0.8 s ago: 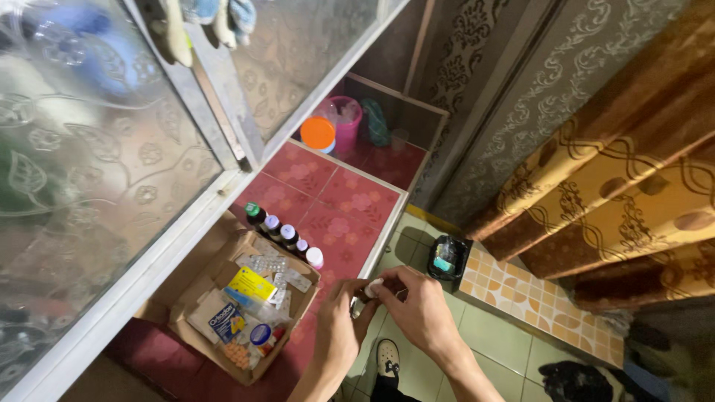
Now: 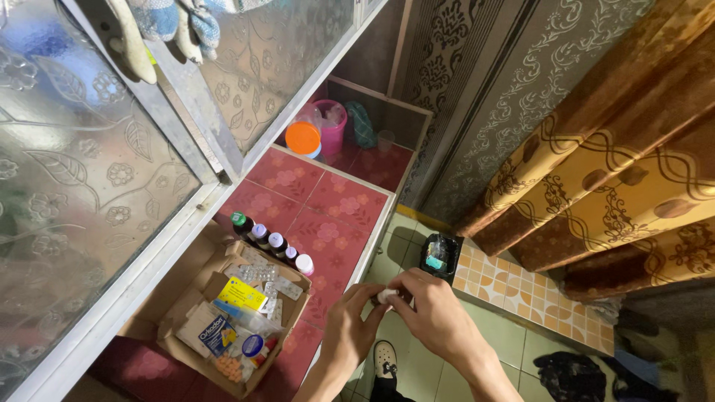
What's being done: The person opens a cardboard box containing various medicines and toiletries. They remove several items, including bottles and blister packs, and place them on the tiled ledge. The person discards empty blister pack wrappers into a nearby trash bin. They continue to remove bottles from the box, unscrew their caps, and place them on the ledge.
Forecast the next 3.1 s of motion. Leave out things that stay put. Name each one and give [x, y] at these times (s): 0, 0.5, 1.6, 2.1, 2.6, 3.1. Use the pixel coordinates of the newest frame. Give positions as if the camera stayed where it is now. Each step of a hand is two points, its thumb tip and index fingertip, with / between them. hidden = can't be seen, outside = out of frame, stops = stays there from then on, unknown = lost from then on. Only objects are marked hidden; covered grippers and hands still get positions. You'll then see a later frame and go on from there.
small medicine bottle: [377, 299] [370, 302] [367, 304] [363, 290] [371, 287] [374, 280]
small white bottle cap: [388, 295] [381, 299] [378, 302] [397, 289] [412, 287] [408, 272]
left hand: [386, 305]/[382, 287] [380, 308]/[376, 290] [379, 311]/[374, 294] [368, 293]/[364, 273] [381, 293]/[381, 269] [372, 292]/[365, 257]
right hand: [386, 296]/[390, 289] [380, 305]/[380, 291] [380, 306]/[379, 295] [398, 299]/[398, 285] [422, 294]/[412, 287] [410, 284]/[410, 267]

